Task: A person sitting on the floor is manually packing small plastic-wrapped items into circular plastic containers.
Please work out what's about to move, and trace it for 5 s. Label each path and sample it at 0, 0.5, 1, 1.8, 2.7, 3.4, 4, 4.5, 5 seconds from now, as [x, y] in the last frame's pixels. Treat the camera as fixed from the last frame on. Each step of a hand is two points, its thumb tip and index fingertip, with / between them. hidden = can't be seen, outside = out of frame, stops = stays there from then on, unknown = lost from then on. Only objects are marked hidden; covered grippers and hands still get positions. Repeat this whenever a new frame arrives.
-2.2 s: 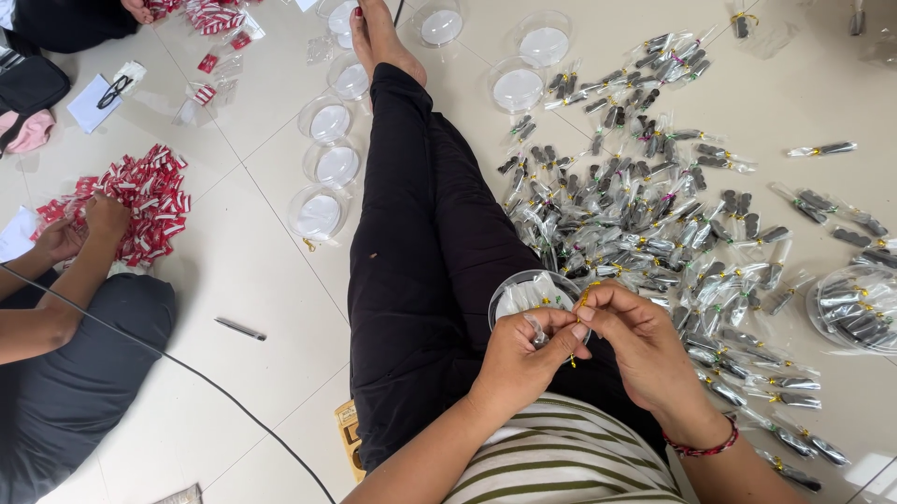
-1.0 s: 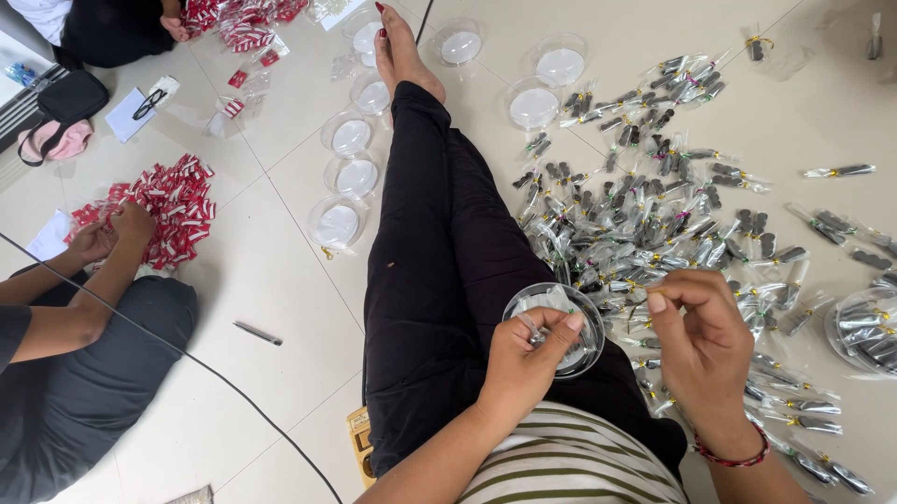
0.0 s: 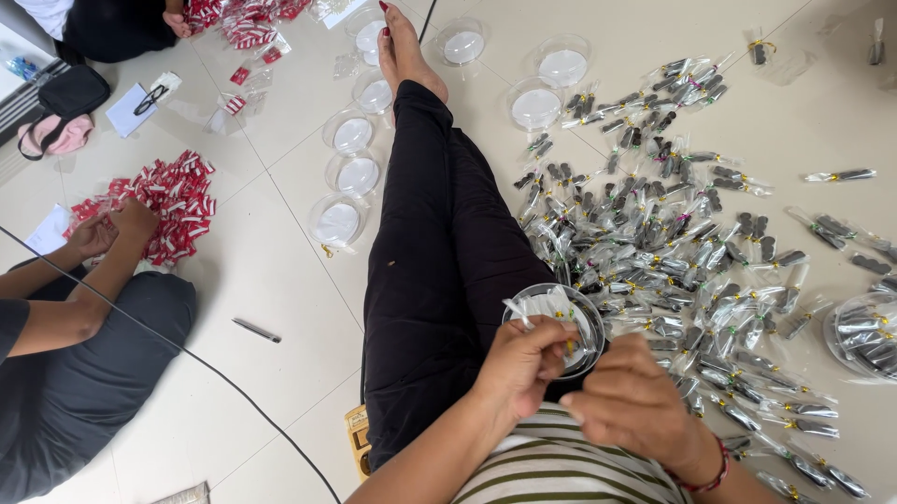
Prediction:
gold twist tie: [570, 344] [588, 320] [592, 305] [597, 306] [614, 326] [609, 324] [612, 321] [594, 329] [588, 328]
small clear plastic packet of dark items: [521, 316] [548, 348] [547, 347] [563, 358] [568, 366] [570, 356] [567, 356] [553, 354] [550, 352]
left hand: [569, 333]/[566, 340] [583, 343]/[586, 347] [583, 342]/[586, 342] [585, 355]/[582, 363] [598, 367]/[594, 377] [603, 350]/[607, 353] [601, 354]/[602, 359] [592, 349]/[600, 352] [592, 346]/[594, 340]
right hand: [575, 409]/[571, 397] [591, 329]/[581, 328] [588, 331]/[582, 327] [596, 329]/[594, 330] [624, 308]/[619, 305] [622, 315]/[619, 310] [620, 314]/[620, 306] [682, 270]/[654, 302] [596, 323]/[588, 320]

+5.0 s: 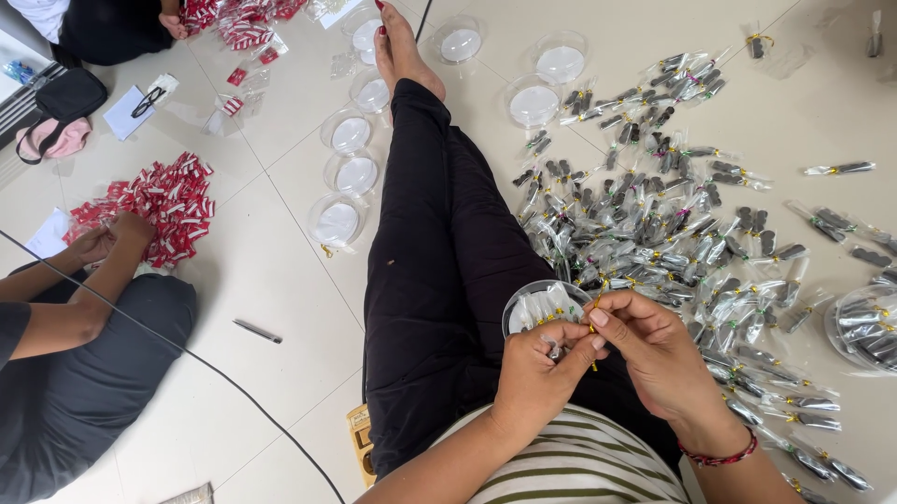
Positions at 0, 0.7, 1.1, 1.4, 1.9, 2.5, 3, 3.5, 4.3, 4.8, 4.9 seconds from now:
gold twist tie: [591, 325] [593, 308] [614, 308] [626, 330] [625, 315] [600, 313] [579, 311] [603, 319] [588, 299] [601, 296] [602, 300]
small clear plastic packet of dark items: [554, 349] [549, 349] [571, 364] [578, 372] [569, 365] [548, 339] [535, 332] [559, 348] [554, 346] [559, 349] [564, 350]
left hand: [595, 343]/[598, 337] [589, 338]/[592, 335] [604, 349]/[607, 350] [611, 360]/[612, 364] [609, 354]/[609, 354] [599, 337]/[613, 341] [582, 327]/[590, 323] [603, 348]/[607, 345] [588, 336]/[596, 335] [593, 338]/[599, 335] [594, 340]/[600, 340]
right hand: [600, 320]/[592, 317] [599, 324]/[590, 326] [622, 312]/[618, 310] [653, 294]/[648, 292] [638, 317]/[626, 296] [637, 329]/[640, 318] [625, 337]/[611, 317] [615, 311]/[609, 298] [594, 316]/[584, 320] [602, 317]/[591, 312] [604, 315]/[596, 312]

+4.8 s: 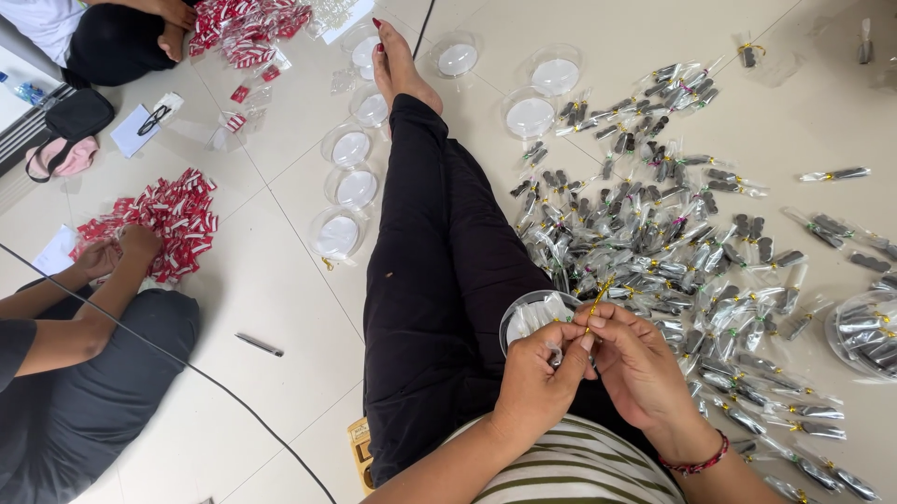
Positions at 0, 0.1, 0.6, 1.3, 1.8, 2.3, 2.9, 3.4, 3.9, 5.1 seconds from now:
gold twist tie: [596, 304] [597, 307] [599, 327] [599, 322] [599, 321] [615, 317] [594, 323] [621, 325] [589, 302] [610, 317]
small clear plastic packet of dark items: [555, 357] [560, 358] [566, 362] [558, 364] [559, 361] [562, 364] [547, 361] [537, 342] [541, 352] [562, 367]
left hand: [588, 346]/[594, 343] [589, 347]/[595, 348] [590, 353]/[594, 356] [588, 357]/[591, 359] [587, 356]/[590, 359] [589, 359]/[593, 364] [586, 351]/[589, 353] [576, 334]/[596, 343] [584, 344]/[587, 339] [595, 362]/[598, 366]
right hand: [597, 325]/[587, 320] [600, 323]/[592, 320] [610, 307]/[602, 308] [612, 298]/[606, 295] [613, 299]/[609, 294] [657, 274]/[654, 274] [596, 333]/[595, 328] [627, 322]/[623, 318] [623, 309]/[606, 304] [623, 305]/[622, 301]

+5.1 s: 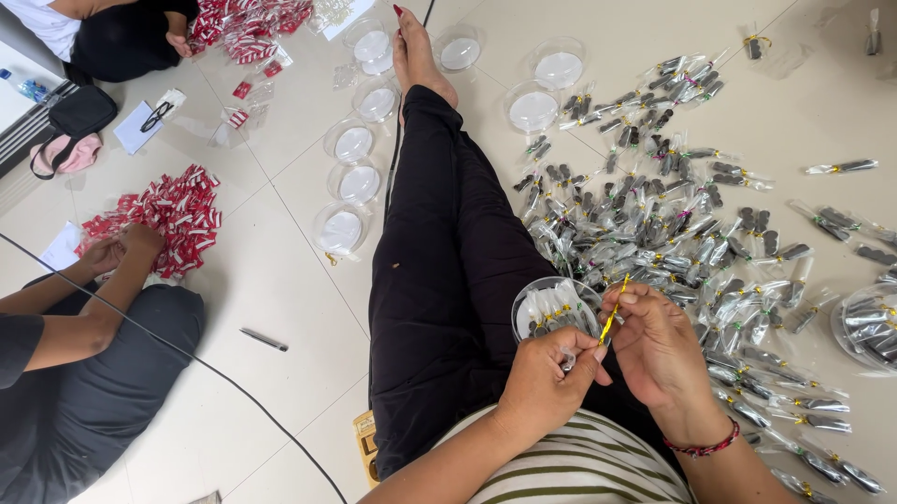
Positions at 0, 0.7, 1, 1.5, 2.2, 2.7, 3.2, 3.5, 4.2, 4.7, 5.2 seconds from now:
gold twist tie: [614, 311] [600, 302] [593, 289] [587, 357] [570, 316] [582, 310] [585, 308] [647, 276] [585, 328] [567, 331] [573, 328]
small clear plastic packet of dark items: [566, 361] [557, 359] [552, 350] [524, 336] [495, 322] [490, 320] [516, 326] [552, 327] [575, 310] [573, 305] [580, 304]
left hand: [599, 356]/[602, 360] [594, 353]/[598, 352] [590, 346]/[596, 335] [576, 328]/[578, 322] [539, 304]/[547, 321] [536, 298]/[547, 310] [565, 313]/[573, 316] [549, 332]/[575, 306] [574, 325]/[572, 311] [556, 312]/[571, 309] [566, 321]/[575, 306]
right hand: [628, 299]/[626, 295] [710, 258]/[683, 277] [597, 320]/[582, 306] [584, 348]/[577, 343] [654, 318]/[646, 326] [588, 337]/[580, 309] [611, 305]/[606, 297] [651, 282]/[649, 273] [606, 333]/[592, 332] [594, 334]/[578, 336] [579, 334]/[574, 330]

